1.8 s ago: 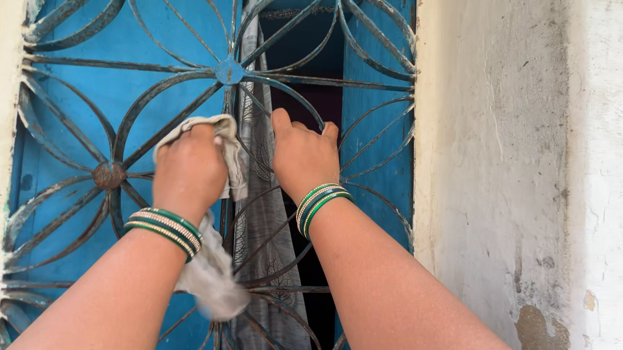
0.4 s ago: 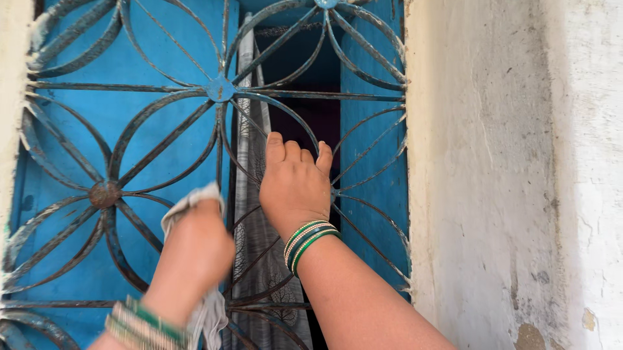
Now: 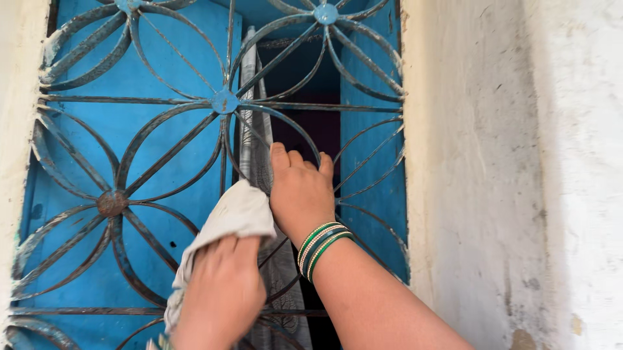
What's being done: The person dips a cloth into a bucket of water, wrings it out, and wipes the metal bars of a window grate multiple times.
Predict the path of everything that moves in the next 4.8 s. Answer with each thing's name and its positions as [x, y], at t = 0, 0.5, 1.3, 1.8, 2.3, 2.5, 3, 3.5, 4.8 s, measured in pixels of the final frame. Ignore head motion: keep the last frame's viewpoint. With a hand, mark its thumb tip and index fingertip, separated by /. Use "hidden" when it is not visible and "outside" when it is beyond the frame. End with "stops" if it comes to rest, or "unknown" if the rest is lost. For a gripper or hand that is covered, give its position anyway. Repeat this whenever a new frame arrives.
beige cloth: [229, 222] [132, 164] [180, 139] [221, 197] [227, 153] [201, 208] [256, 186] [259, 236] [279, 92]
left hand: [247, 262]/[256, 230] [215, 167]/[221, 167] [224, 169]/[235, 164] [260, 210]/[278, 194] [231, 136]/[238, 130] [290, 185]/[291, 182] [260, 143]/[266, 137] [267, 191]/[289, 173] [202, 95]/[191, 48]
right hand: [285, 176]/[282, 144] [288, 180]/[284, 160] [267, 191]/[290, 164] [287, 173]/[305, 145] [313, 172]/[315, 166] [309, 165]/[321, 156] [303, 172]/[321, 160] [299, 160]/[317, 139] [216, 101]/[238, 88]

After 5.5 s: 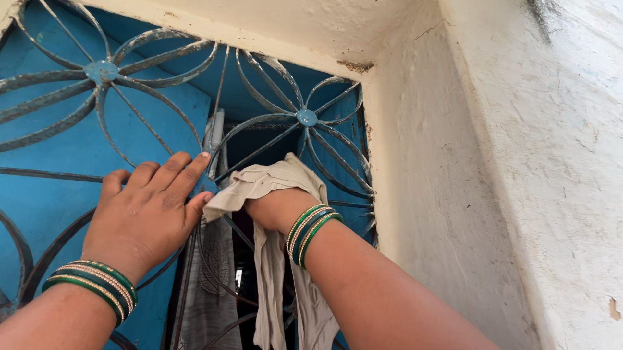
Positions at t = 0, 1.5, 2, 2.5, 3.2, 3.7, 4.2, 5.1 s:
beige cloth: [277, 199] [304, 206] [272, 223] [272, 218] [282, 218] [276, 226] [298, 223] [299, 198]
left hand: [202, 202]/[199, 158] [193, 205]/[189, 164] [193, 205]/[188, 163] [194, 206]/[190, 165] [198, 206]/[195, 166] [197, 210]/[192, 170] stops
right hand: [242, 198]/[240, 194] [290, 185]/[294, 180] [247, 190]/[249, 192] [245, 202]/[248, 188] [269, 175]/[275, 169] [263, 189]/[263, 174] [254, 179]/[263, 172] [289, 239]/[288, 229]

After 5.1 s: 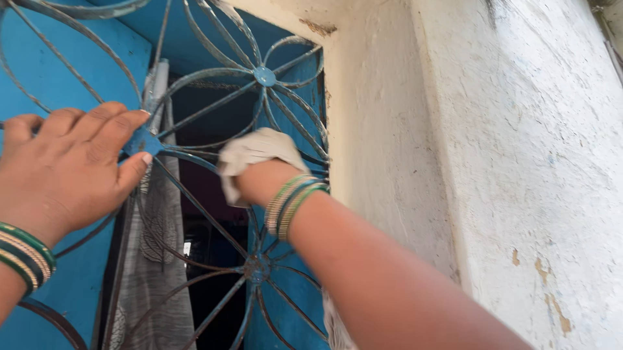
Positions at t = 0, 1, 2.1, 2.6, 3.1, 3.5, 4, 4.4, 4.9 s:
beige cloth: [258, 156] [219, 156] [221, 267] [149, 208] [156, 196] [208, 268] [154, 183] [223, 267] [156, 202]
left hand: [137, 159]/[129, 116] [136, 164]/[130, 122] [217, 215]/[224, 206] [206, 191]/[207, 161] [187, 230]/[205, 226] [246, 279]/[250, 274] [186, 234]/[193, 231] [247, 290]/[248, 283] [195, 246]/[205, 244]
right hand: [246, 198]/[245, 188] [203, 164]/[202, 165] [214, 219]/[196, 217] [286, 232]/[280, 219] [274, 240]/[276, 234] [269, 231]/[274, 241] [270, 235]/[277, 242] [279, 235]/[277, 246] [275, 239]/[276, 241]

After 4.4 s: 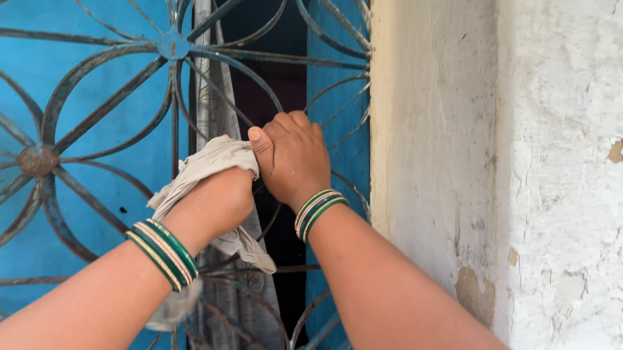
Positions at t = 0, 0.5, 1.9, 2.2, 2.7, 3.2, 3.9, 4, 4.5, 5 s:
beige cloth: [209, 165] [129, 101] [320, 133] [303, 96] [256, 76] [237, 63] [240, 82] [289, 85] [247, 87] [278, 61]
left hand: [235, 188]/[240, 182] [181, 145]/[193, 144] [211, 199]/[229, 193] [200, 69]/[195, 3] [166, 45]/[164, 7] [165, 54]/[160, 17] [168, 65]/[157, 23] [171, 72]/[160, 24] [165, 70]/[158, 26] [159, 76]/[157, 35]
right hand: [253, 131]/[265, 145] [247, 135]/[264, 141] [291, 96]/[285, 92] [276, 60]/[275, 54] [216, 24]/[230, 25] [267, 64]/[246, 25] [256, 107]/[224, 51] [290, 105]/[268, 52] [250, 80]/[242, 43] [234, 54]/[241, 33]

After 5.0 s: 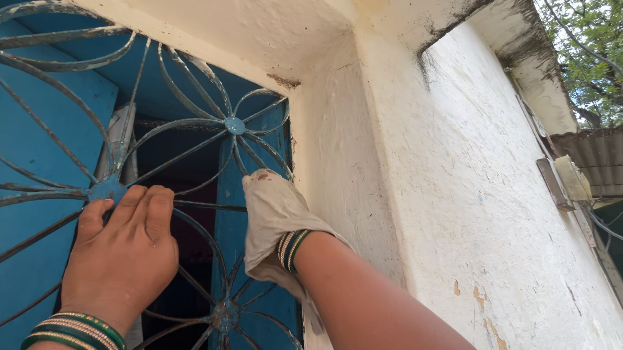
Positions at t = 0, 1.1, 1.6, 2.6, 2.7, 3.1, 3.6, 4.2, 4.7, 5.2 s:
beige cloth: [274, 224] [272, 229] [280, 207] [275, 201] [286, 208] [281, 190] [260, 209] [184, 201] [156, 215] [124, 212]
left hand: [158, 229]/[164, 192] [158, 225]/[164, 189] [179, 174]/[174, 138] [143, 170]/[165, 138] [143, 171]/[165, 138] [148, 163]/[169, 132] [161, 180]/[176, 137] [154, 169]/[162, 158] [182, 177]/[173, 140] [169, 179]/[166, 177]
right hand: [240, 216]/[242, 197] [251, 232]/[268, 200] [244, 196]/[258, 168] [274, 215]/[269, 185] [280, 221]/[276, 189] [271, 196]/[267, 167] [241, 200]/[235, 172] [164, 227]/[155, 180] [240, 132]/[218, 136] [217, 184]/[236, 166]

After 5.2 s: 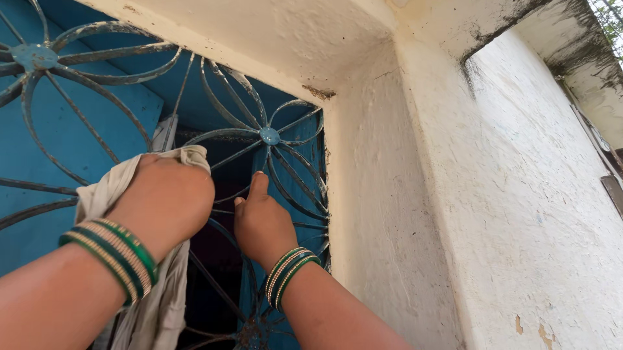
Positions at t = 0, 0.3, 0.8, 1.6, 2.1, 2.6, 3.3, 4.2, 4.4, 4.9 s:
beige cloth: [146, 228] [226, 238] [210, 240] [231, 186] [232, 161] [271, 227] [246, 209] [252, 225] [287, 259] [210, 250]
left hand: [191, 196]/[188, 193] [235, 173]/[235, 164] [237, 174]/[231, 175] [282, 196]/[295, 189] [290, 185]/[294, 177] [304, 197]/[303, 198] [299, 205]/[295, 205] [301, 206]/[300, 200] [316, 226]/[322, 225] [263, 176]/[271, 165]
right hand: [239, 201]/[259, 182] [246, 208]/[262, 176] [264, 229]/[270, 222] [296, 223]/[318, 201] [295, 243]/[305, 208] [297, 241]/[311, 208] [286, 254]/[285, 246] [285, 256]/[287, 250] [276, 257]/[290, 227] [283, 253]/[283, 252]

